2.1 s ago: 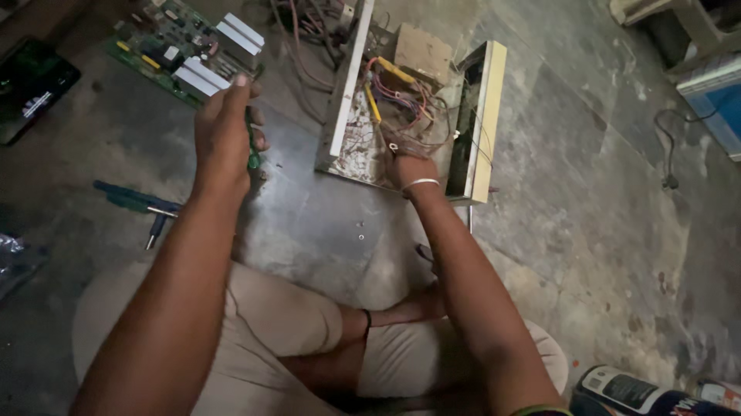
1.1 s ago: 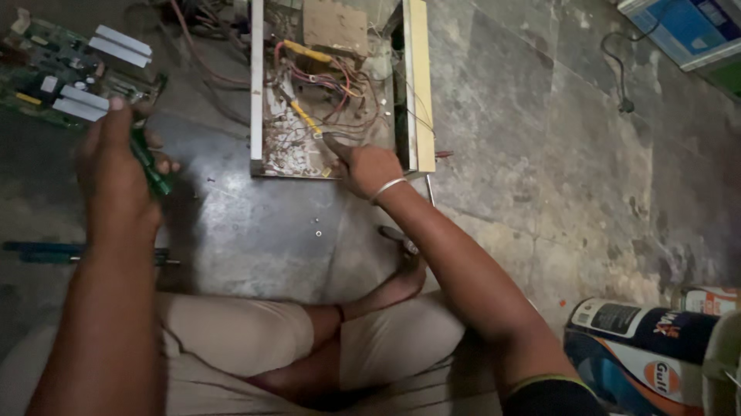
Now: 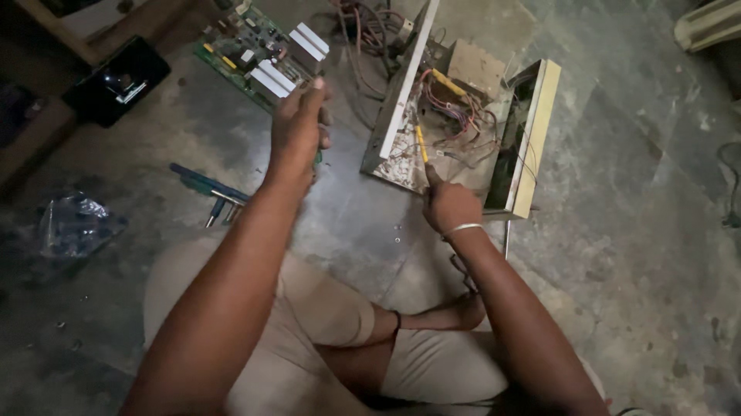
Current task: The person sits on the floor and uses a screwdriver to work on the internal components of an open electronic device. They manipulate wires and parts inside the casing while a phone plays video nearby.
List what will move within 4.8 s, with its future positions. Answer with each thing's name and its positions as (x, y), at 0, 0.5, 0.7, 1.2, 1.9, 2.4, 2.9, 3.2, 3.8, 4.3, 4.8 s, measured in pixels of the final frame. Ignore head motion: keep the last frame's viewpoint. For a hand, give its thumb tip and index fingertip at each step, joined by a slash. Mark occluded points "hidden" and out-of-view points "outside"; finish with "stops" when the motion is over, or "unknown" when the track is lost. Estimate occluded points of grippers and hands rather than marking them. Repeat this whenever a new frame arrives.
thin yellow-handled brush: (425, 157) (422, 142) (421, 150) (425, 143) (422, 163) (411, 160) (421, 173) (423, 165) (420, 152) (428, 145) (422, 171)
right hand: (428, 192)/(427, 166) (426, 176)/(425, 150) (426, 180)/(423, 156) (422, 177)/(424, 159) (424, 194)/(424, 166) (409, 189)/(410, 166) (419, 208)/(421, 182) (421, 203)/(423, 176) (414, 186)/(421, 162) (425, 175)/(427, 152) (417, 202)/(423, 177)

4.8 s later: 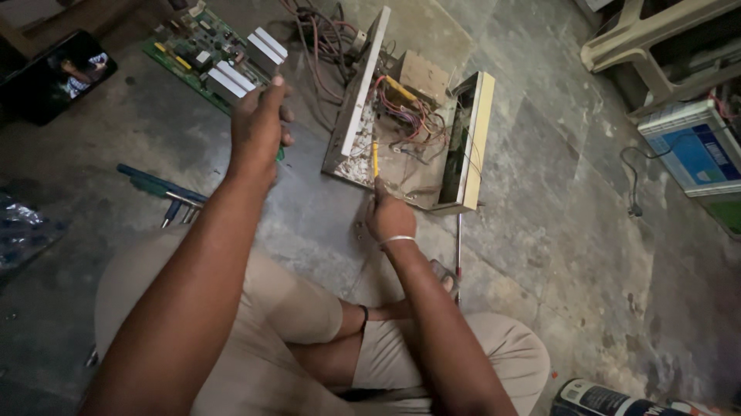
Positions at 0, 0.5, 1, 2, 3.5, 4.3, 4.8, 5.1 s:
right hand: (374, 201)/(377, 178) (373, 193)/(376, 172) (371, 191)/(376, 167) (370, 182)/(376, 167) (375, 187)/(383, 167) (375, 212)/(377, 191) stops

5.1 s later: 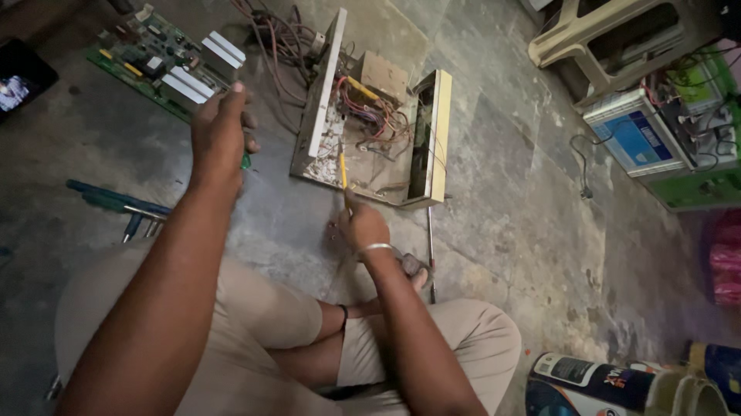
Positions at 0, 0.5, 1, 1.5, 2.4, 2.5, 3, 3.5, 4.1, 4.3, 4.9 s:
thin yellow-handled brush: (345, 183) (340, 185) (341, 202) (338, 195) (339, 199) (342, 199) (346, 189) (351, 180) (354, 194) (350, 200) (348, 194)
left hand: (239, 87)/(250, 99) (239, 89)/(250, 102) (239, 94)/(250, 103) (237, 95)/(247, 103) (234, 97)/(242, 104) (233, 95)/(241, 104) (234, 97)/(243, 106) (233, 97)/(240, 102) (234, 96)/(243, 103) (236, 97)/(244, 106) (231, 96)/(235, 96)
right hand: (345, 210)/(346, 190) (341, 214)/(341, 189) (341, 235)/(343, 218) (339, 228)/(339, 202) (339, 229)/(341, 206) (339, 232)/(343, 204) (345, 223)/(347, 198) (351, 209)/(351, 186) (356, 224)/(355, 200) (353, 234)/(351, 208) (354, 226)/(353, 200)

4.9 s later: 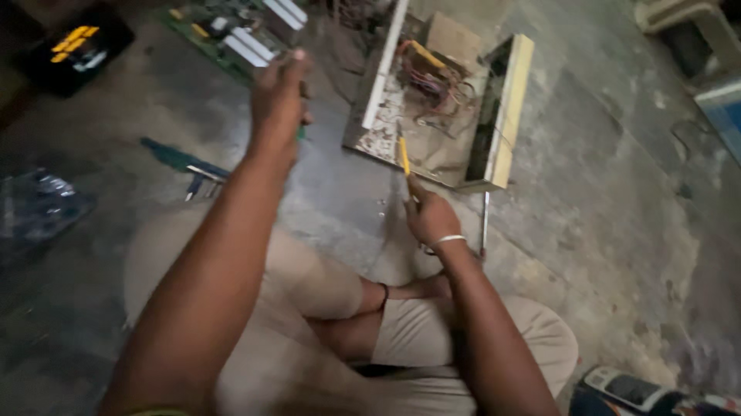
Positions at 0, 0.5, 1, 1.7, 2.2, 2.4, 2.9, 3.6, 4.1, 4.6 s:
thin yellow-handled brush: (406, 169) (407, 161) (402, 149) (403, 137) (406, 140) (411, 137) (408, 172) (406, 183) (408, 179) (412, 177)
left hand: (300, 56)/(303, 56) (299, 53)/(307, 62) (296, 51)/(300, 59) (298, 52)/(305, 59) (301, 53)/(307, 64) (298, 50)/(309, 63) (303, 55)/(308, 63) (304, 70)/(309, 80) (298, 74)/(301, 88) (302, 72)/(308, 86)
right hand: (409, 203)/(411, 176) (409, 192)/(410, 168) (399, 177)/(403, 156) (400, 167)/(403, 144) (404, 171)/(406, 147) (405, 165)/(411, 141) (408, 205)/(409, 179) (408, 218)/(408, 189) (411, 202)/(411, 180) (420, 195)/(412, 186)

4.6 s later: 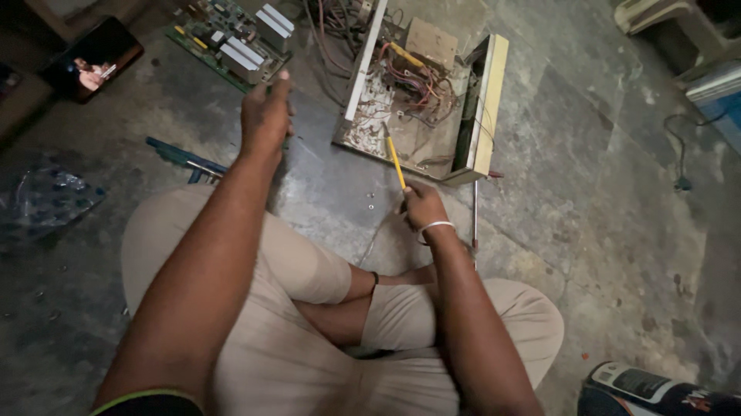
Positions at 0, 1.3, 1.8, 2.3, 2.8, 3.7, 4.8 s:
thin yellow-handled brush: (398, 172) (389, 169) (393, 178) (385, 199) stops
right hand: (406, 188)/(399, 181) (388, 193)/(391, 185) (391, 201)/(394, 195) (387, 226)/(392, 216) (389, 230)/(391, 219) (392, 234)/(395, 223) (393, 226)/(394, 198)

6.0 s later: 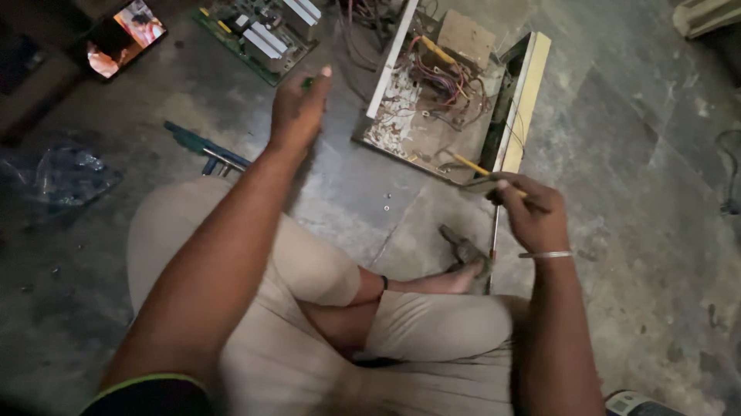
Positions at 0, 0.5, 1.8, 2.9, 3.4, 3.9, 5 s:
thin yellow-handled brush: (487, 176) (476, 182) (455, 192) (446, 189) stops
right hand: (503, 184)/(496, 176) (476, 188)/(475, 178) (448, 204)/(454, 186) (433, 207)/(444, 182) (436, 194)/(448, 173) (452, 202)/(454, 182) (443, 200)/(447, 181)

